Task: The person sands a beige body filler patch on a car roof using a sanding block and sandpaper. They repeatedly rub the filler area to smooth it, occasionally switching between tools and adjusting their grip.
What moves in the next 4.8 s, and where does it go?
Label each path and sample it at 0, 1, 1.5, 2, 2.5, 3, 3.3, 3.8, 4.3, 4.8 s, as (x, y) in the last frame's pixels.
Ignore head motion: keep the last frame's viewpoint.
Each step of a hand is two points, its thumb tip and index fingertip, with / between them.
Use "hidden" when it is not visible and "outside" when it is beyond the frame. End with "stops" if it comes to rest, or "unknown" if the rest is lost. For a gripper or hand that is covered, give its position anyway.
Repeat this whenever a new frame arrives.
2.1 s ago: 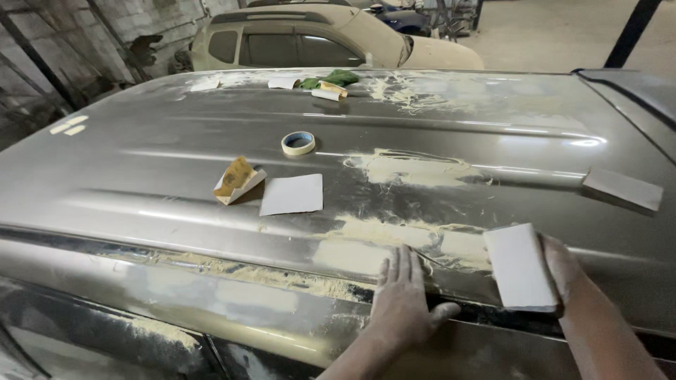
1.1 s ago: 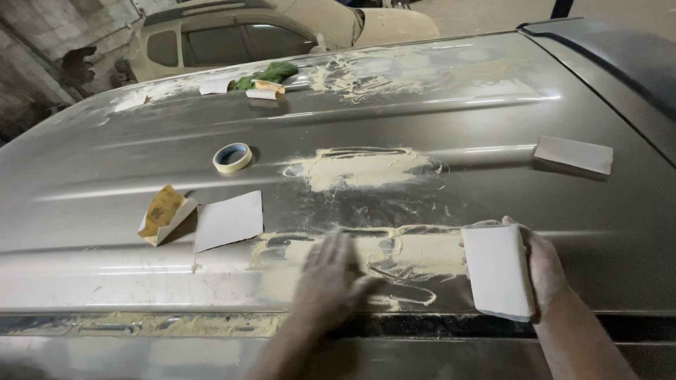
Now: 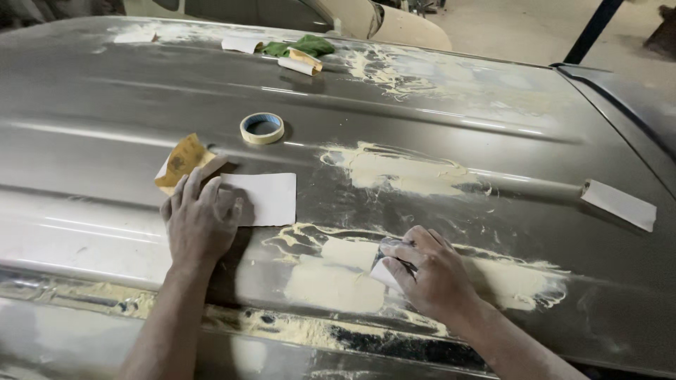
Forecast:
grey sanding block: (399, 266) (376, 251) (361, 241) (356, 231) (361, 257) (353, 240) (359, 248) (355, 237) (358, 249) (361, 270)
folded white sandpaper with yellow back: (391, 272) (362, 249) (349, 239) (344, 228) (348, 246) (342, 231) (346, 240) (343, 231) (344, 237) (349, 264)
left hand: (238, 202)/(214, 176) (244, 190)/(227, 170) (244, 185)/(220, 155) (240, 180)/(221, 152) (241, 183)/(222, 155) (239, 181)/(222, 152) (242, 178)/(222, 151) stops
right hand: (390, 266)/(393, 255) (350, 229)/(359, 222) (336, 224)/(352, 219) (326, 216)/(341, 208) (326, 248)/(343, 224) (324, 239)/(343, 220) (330, 243)/(345, 224) (329, 239)/(344, 220) (328, 245)/(346, 222) (325, 257)/(341, 230)

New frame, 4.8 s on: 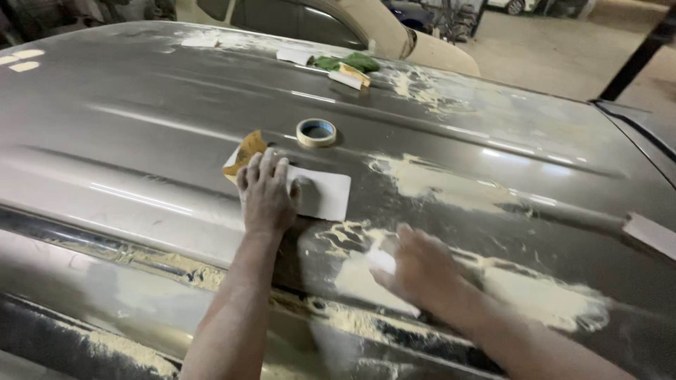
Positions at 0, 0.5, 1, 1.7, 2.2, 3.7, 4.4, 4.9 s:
grey sanding block: (399, 278) (403, 269) (394, 246) (434, 281) (454, 257) (487, 301) (454, 280) (431, 291)
folded white sandpaper with yellow back: (389, 270) (389, 257) (384, 238) (426, 273) (445, 247) (480, 302) (448, 278) (421, 284)
right hand: (367, 261)/(383, 237) (372, 255)/(386, 236) (365, 245)/(382, 228) (405, 270)/(414, 250) (429, 254)/(442, 243) (453, 277)/(467, 258) (428, 262)/(445, 248) (400, 270)/(408, 258)

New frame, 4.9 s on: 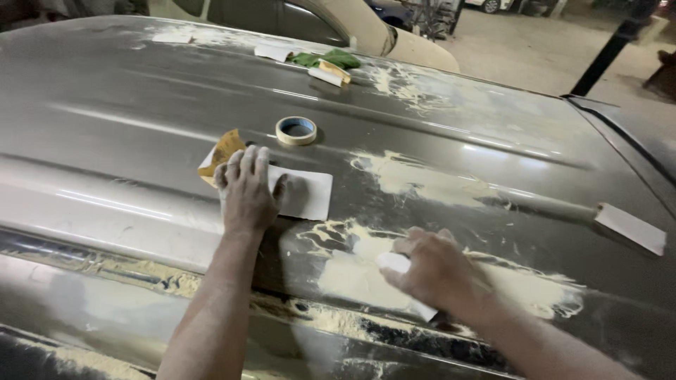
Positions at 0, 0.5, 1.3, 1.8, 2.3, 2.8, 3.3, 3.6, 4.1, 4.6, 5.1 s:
grey sanding block: (414, 287) (399, 257) (378, 255) (387, 236) (408, 249) (440, 292) (451, 284) (455, 276) (571, 308) (545, 301) (528, 278)
folded white sandpaper with yellow back: (405, 281) (387, 245) (365, 245) (377, 230) (398, 240) (431, 288) (443, 282) (447, 272) (566, 301) (538, 296) (522, 272)
left hand: (287, 177)/(263, 146) (286, 177)/(264, 145) (286, 176)/(263, 145) (283, 171)/(261, 142) (283, 173)/(262, 145) (283, 174)/(262, 146) (284, 175)/(263, 146) (284, 171)/(264, 143) (323, 214)/(304, 171) (490, 329)/(449, 258) (329, 217)/(302, 187)
right hand: (383, 267)/(391, 255) (371, 247)/(386, 234) (347, 252)/(363, 233) (357, 245)/(370, 229) (385, 241)/(400, 225) (408, 265)/(419, 247) (421, 266)/(435, 242) (431, 265)/(446, 250) (566, 257)/(517, 242) (568, 259)/(520, 242) (562, 243)/(525, 235)

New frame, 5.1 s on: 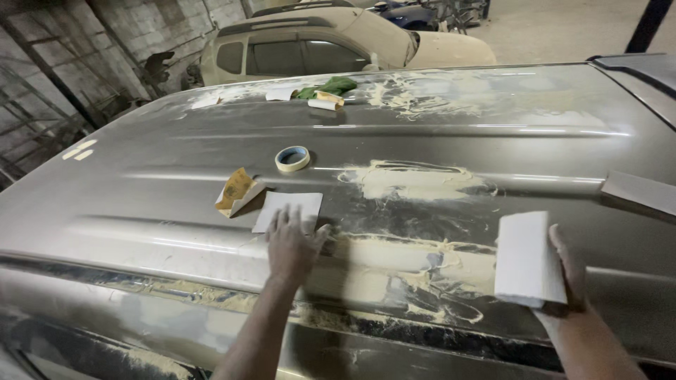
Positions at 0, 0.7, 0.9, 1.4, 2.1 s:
grey sanding block: (531, 262) (580, 217) (569, 216) (574, 221) (636, 222)
folded white sandpaper with yellow back: (526, 256) (583, 207) (568, 206) (575, 209) (535, 197)
left hand: (329, 229)/(302, 207) (283, 224)/(285, 222) (273, 222)/(275, 218) (289, 228)/(286, 219) (277, 230)/(274, 226)
right hand: (555, 221)/(526, 218) (600, 205)/(596, 194) (599, 203)/(577, 192) (605, 202)/(596, 193) (629, 215)/(675, 201)

